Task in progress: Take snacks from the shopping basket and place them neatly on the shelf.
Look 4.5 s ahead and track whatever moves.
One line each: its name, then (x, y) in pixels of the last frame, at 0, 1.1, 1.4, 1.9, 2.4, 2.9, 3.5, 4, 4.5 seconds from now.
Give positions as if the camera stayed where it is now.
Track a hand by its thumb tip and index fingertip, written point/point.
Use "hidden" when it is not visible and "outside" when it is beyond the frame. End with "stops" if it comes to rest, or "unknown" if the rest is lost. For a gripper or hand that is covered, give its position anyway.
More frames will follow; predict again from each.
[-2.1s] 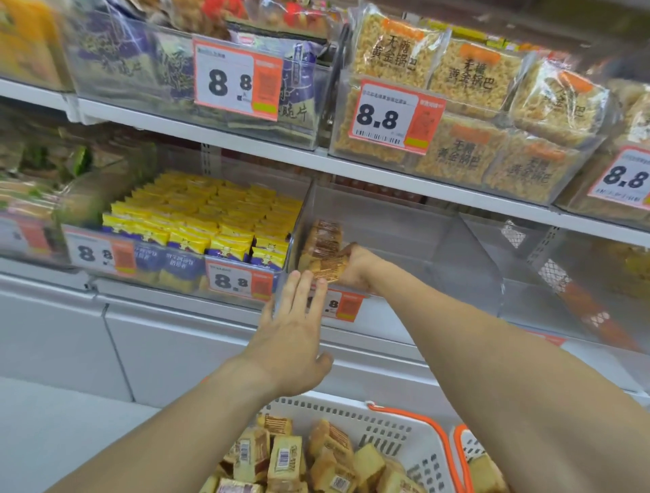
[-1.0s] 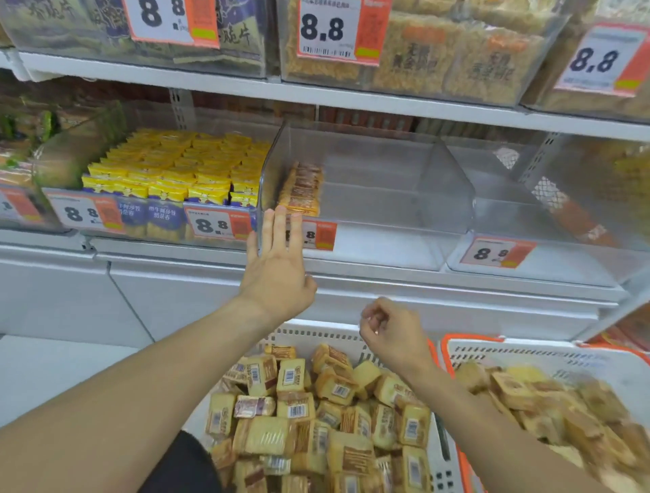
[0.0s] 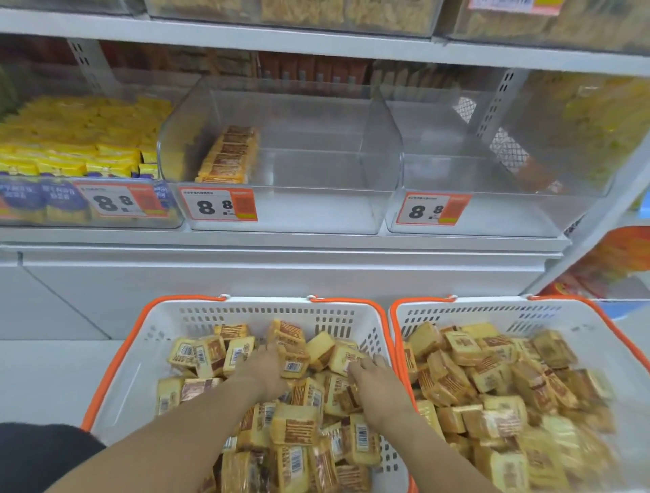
yellow wrapped cracker pack: hidden (282, 239) (277, 249) (273, 225) (268, 234) (281, 271) (289, 132) (283, 147) (275, 141)
yellow wrapped cracker pack: hidden (352, 213) (319, 226) (331, 248) (292, 228) (285, 239) (276, 111) (280, 159) (274, 157)
left hand: (289, 387)/(273, 321) (271, 217)/(283, 232) (271, 221)/(287, 227) (282, 225)/(275, 201) (319, 252)/(287, 212) (278, 211)/(311, 234) (240, 233)/(221, 169) (238, 258)/(227, 196) (238, 254)/(225, 190)
right hand: (373, 394)/(353, 371) (362, 209)/(342, 204) (312, 274)/(315, 207) (315, 230)/(331, 226) (306, 282)/(314, 210) (290, 240)/(285, 225) (277, 110)/(282, 115) (281, 171)/(286, 138) (276, 159)/(298, 136)

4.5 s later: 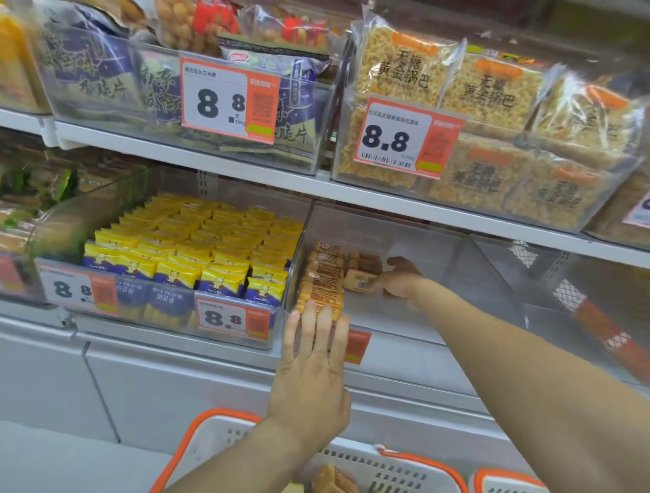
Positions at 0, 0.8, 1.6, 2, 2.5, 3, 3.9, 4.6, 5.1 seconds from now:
yellow wrapped cracker pack: hidden hidden hidden outside (410, 452) (414, 436) (412, 455) (425, 426) (480, 398)
yellow wrapped cracker pack: hidden hidden outside outside (491, 437) (494, 414) (489, 442) (450, 420) (479, 384)
left hand: (334, 399)/(332, 322) (355, 416)/(360, 364) outside outside (406, 443)/(405, 443) (413, 425)/(408, 414) (417, 478)/(394, 416) (473, 443)/(427, 407) (424, 367)/(420, 354)
right hand: (367, 286)/(385, 264) outside outside outside (507, 414)/(468, 456) (517, 397)/(481, 435) (504, 398)/(487, 436) (465, 408)/(455, 428) (492, 398)/(462, 366)

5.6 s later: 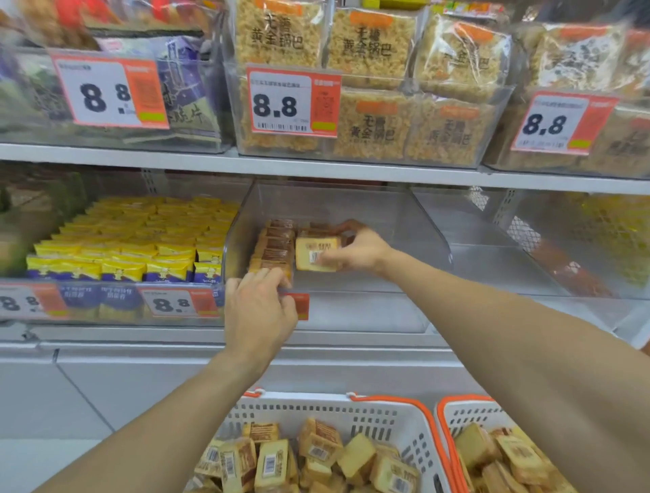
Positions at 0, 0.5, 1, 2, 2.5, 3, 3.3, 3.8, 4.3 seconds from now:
yellow wrapped cracker pack: (322, 240) (316, 256) stops
yellow wrapped cracker pack: (317, 252) (315, 270) stops
yellow wrapped cracker pack: hidden hidden hidden hidden (335, 439) (322, 389) (337, 395) (342, 371) (363, 377)
yellow wrapped cracker pack: hidden hidden hidden hidden (391, 451) (430, 425) (420, 399) (393, 371) (394, 369)
left hand: (281, 301)/(289, 294) (278, 286)/(286, 296) (287, 301)/(286, 288) outside (338, 435)/(340, 399) (298, 416)/(333, 359) (312, 418)/(344, 362) (332, 421)/(356, 348) (376, 423)/(378, 347)
right hand: (317, 259)/(330, 236) (316, 281)/(322, 241) (369, 260)/(369, 255) outside/(338, 492) (385, 460)/(382, 435) (432, 426)/(407, 426) (413, 370)/(389, 387) (390, 423)/(397, 359) (387, 415)/(392, 355)

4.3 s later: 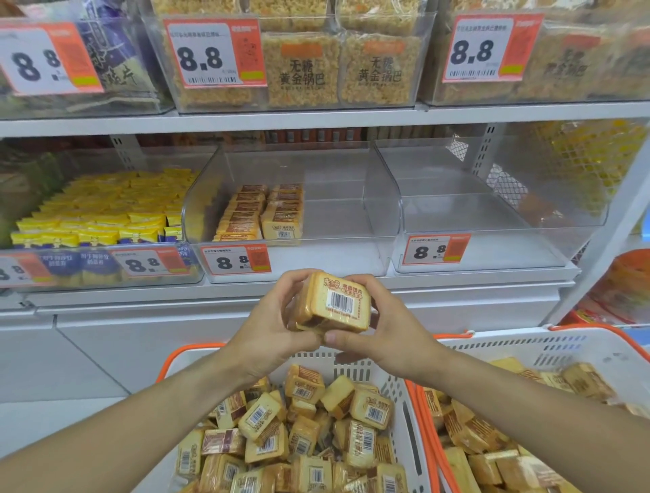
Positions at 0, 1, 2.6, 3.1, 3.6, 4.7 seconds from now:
yellow wrapped cracker pack: (310, 310) (295, 201) (280, 228) stops
yellow wrapped cracker pack: (338, 301) (285, 190) (281, 249) stops
yellow wrapped cracker pack: hidden hidden hidden hidden outside (313, 308)
left hand: (319, 345)/(324, 283) (265, 288)/(245, 231) (273, 275)/(264, 257) unknown
right hand: (327, 338)/(336, 289) (288, 194)/(294, 177) (303, 202)/(300, 214) unknown

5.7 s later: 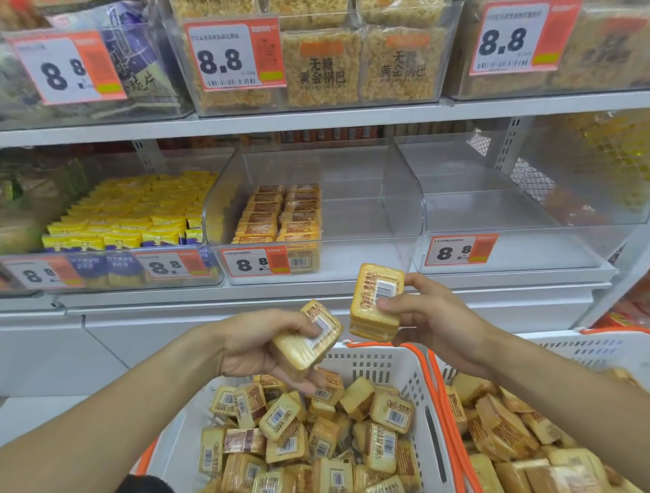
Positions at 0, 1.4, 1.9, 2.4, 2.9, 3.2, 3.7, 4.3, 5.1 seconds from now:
yellow wrapped cracker pack: (307, 336) (362, 280) (351, 196) (351, 193) (338, 191) stops
yellow wrapped cracker pack: (377, 301) (358, 272) (339, 195) (347, 208) (338, 208) stops
yellow wrapped cracker pack: hidden hidden hidden hidden hidden hidden hidden (332, 484) (313, 387)
left hand: (323, 340)/(326, 347) (309, 257)/(311, 255) (291, 281)/(280, 242) (292, 283)/(284, 238) (289, 282)/(284, 240) (287, 285)/(281, 240) (333, 468)/(325, 436) outside/(329, 485) (315, 365)/(311, 363)
right hand: (375, 305)/(377, 289) (365, 283)/(364, 259) (333, 197)/(352, 186) (340, 205)/(369, 195) (360, 204)/(354, 200) (346, 187)/(336, 182) outside/(362, 484) outside/(362, 491) (379, 341)/(363, 320)

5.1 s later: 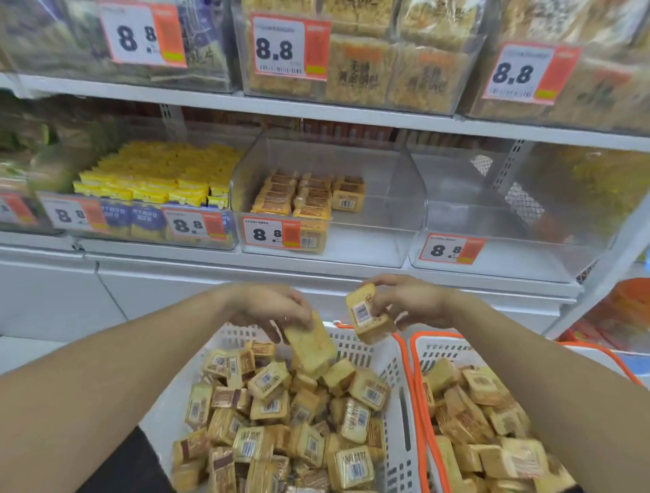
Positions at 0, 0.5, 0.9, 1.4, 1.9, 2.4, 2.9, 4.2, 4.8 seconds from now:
yellow wrapped cracker pack: (310, 344) (340, 264) (332, 269) (338, 282) (338, 270) (337, 299) (333, 314) (350, 204) (348, 199)
yellow wrapped cracker pack: (369, 312) (394, 268) (382, 252) (385, 245) (385, 244) (377, 265) (347, 297) (352, 214) (347, 215)
left hand: (315, 325)/(310, 325) (332, 263)/(337, 252) (344, 281)/(323, 252) (333, 307)/(341, 264) (334, 240)/(357, 262) (337, 262)/(355, 295) (353, 286)/(360, 300) (311, 249)/(305, 221) (304, 266)/(303, 217)
right hand: (372, 313)/(359, 296) (397, 260)/(379, 265) (372, 273)/(367, 241) (386, 258)/(376, 242) (395, 239)/(383, 236) (386, 248)/(368, 245) (347, 278)/(342, 265) (348, 216)/(358, 202) (353, 224)/(358, 217)

